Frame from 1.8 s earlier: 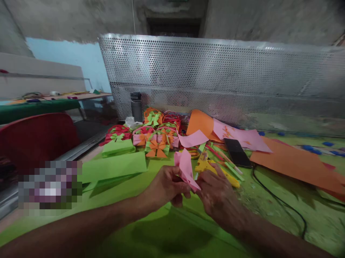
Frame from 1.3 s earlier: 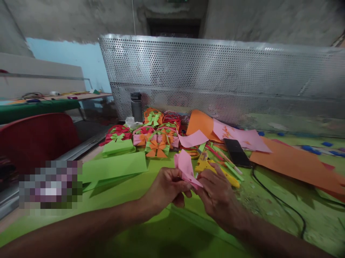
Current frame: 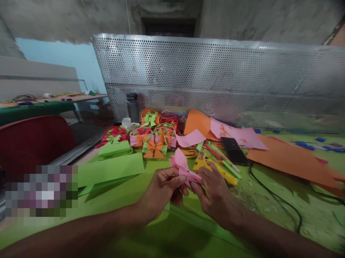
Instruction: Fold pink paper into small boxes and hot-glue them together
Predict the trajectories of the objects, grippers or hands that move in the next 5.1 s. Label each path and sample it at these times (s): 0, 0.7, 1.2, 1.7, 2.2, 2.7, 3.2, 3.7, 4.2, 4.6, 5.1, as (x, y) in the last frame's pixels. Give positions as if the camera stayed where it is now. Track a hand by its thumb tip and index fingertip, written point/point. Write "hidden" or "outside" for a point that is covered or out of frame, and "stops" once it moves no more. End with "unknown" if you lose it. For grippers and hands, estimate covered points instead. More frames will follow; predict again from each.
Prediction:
pink folded paper box: (183, 167) (184, 167) (181, 166) (180, 165) (180, 165) (181, 169) (185, 172) (178, 163) (179, 166) (179, 165) (180, 158)
left hand: (188, 176)/(186, 187) (188, 180)/(183, 187) (185, 175)/(180, 183) (182, 173)/(178, 180) (183, 171)/(180, 181) (187, 183)/(186, 180) (181, 184)/(182, 185) (178, 182)/(177, 184) (179, 184)/(178, 186) (182, 187)/(187, 182) (169, 149)/(172, 150)
right hand: (194, 180)/(194, 186) (192, 181)/(195, 188) (195, 179)/(198, 188) (198, 177)/(198, 186) (195, 176)/(194, 180) (200, 173)/(195, 177) (203, 167)/(199, 171) (199, 170)/(199, 172) (196, 179)/(193, 185) (194, 179)/(194, 185) (198, 171)/(201, 176)

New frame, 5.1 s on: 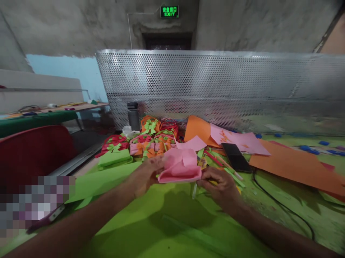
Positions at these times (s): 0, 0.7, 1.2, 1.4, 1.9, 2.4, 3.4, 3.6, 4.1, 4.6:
pink folded paper box: (180, 166) (180, 176) (189, 188) (191, 190) (193, 192) (192, 188) (199, 179) (197, 172) (196, 174) (192, 216)
narrow green paper strip: (203, 238) (203, 238) (203, 238) (203, 238) (203, 238) (203, 238) (203, 238) (221, 249) (190, 198) (174, 173)
left hand: (169, 158)/(172, 158) (176, 174)/(167, 184) (187, 189)/(185, 196) (193, 191)/(195, 194) (192, 195)/(197, 195) (187, 177)/(182, 187) (172, 190)/(167, 196) (180, 216)/(188, 210) unknown
right hand: (199, 180)/(202, 186) (205, 175)/(203, 181) (200, 186)/(196, 187) (197, 190)/(192, 191) (198, 187)/(197, 193) (204, 171)/(203, 157) (205, 175)/(202, 161) (208, 167)/(206, 154) (206, 170)/(203, 156) (196, 203)/(189, 187)

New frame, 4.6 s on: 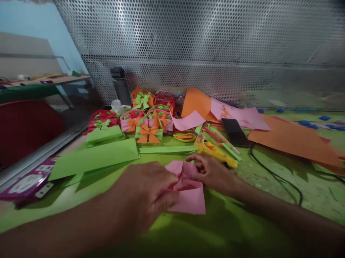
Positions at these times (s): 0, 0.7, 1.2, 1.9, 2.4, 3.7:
pink folded paper box: (185, 188) (186, 187) (182, 166) (177, 177) (179, 171) (181, 163)
right hand: (190, 177)/(184, 162) (196, 170)/(193, 164) (199, 191)/(199, 195) (206, 191)/(203, 197) (194, 174)/(202, 182) (195, 154)/(198, 168)

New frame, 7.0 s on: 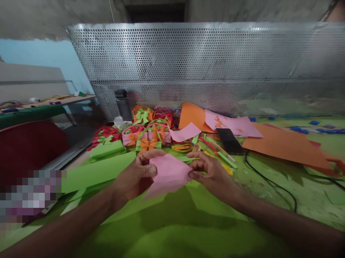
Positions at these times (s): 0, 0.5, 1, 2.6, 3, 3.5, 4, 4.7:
pink folded paper box: (168, 175) (170, 167) (174, 170) (175, 173) (174, 172) (173, 176) (174, 178) (176, 183)
left hand: (159, 170)/(161, 155) (160, 163)/(164, 145) (163, 183)/(167, 189) (176, 197)/(165, 205) (173, 188)/(169, 192) (168, 186)/(166, 194) (166, 191)/(166, 199) (163, 214)/(173, 205)
right hand: (189, 173)/(187, 158) (197, 166)/(189, 156) (189, 184)/(185, 171) (194, 195)/(194, 199) (189, 186)/(188, 190) (190, 188)/(185, 186) (194, 191)/(190, 193) (200, 212)/(189, 207)

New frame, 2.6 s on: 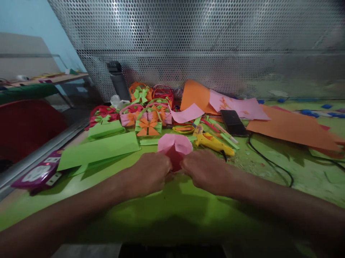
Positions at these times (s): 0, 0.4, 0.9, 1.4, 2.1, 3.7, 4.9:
pink folded paper box: (175, 153) (174, 151) (173, 155) (174, 157) (176, 162) (178, 165) (178, 170)
left hand: (176, 174)/(165, 181) (173, 166)/(169, 170) (168, 164)/(166, 172) (166, 169)/(166, 175) (163, 189)/(173, 181) (169, 163)/(158, 173) (166, 174)/(159, 178)
right hand: (193, 173)/(193, 176) (189, 164)/(188, 168) (190, 167)/(185, 164) (194, 169)/(189, 171) (199, 187)/(188, 183) unknown

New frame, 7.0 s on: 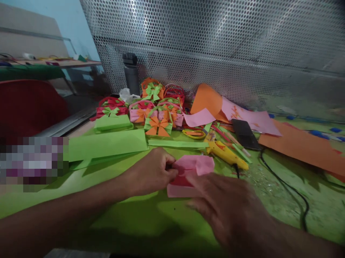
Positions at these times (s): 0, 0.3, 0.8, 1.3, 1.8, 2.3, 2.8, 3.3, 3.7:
left hand: (178, 173)/(169, 182) (177, 173)/(169, 184) (179, 174)/(177, 183) (193, 169)/(185, 175) (191, 170)/(184, 178) (193, 169)/(187, 179) (195, 172)/(191, 179) (191, 166)/(189, 172) (189, 165)/(190, 167)
right hand: (191, 195)/(188, 182) (211, 158)/(211, 144) (209, 171)/(196, 154) (206, 165)/(200, 145) (200, 178)/(202, 178) (201, 173)/(204, 179) (205, 170)/(207, 181) (204, 172)/(207, 177) (202, 175)/(200, 142)

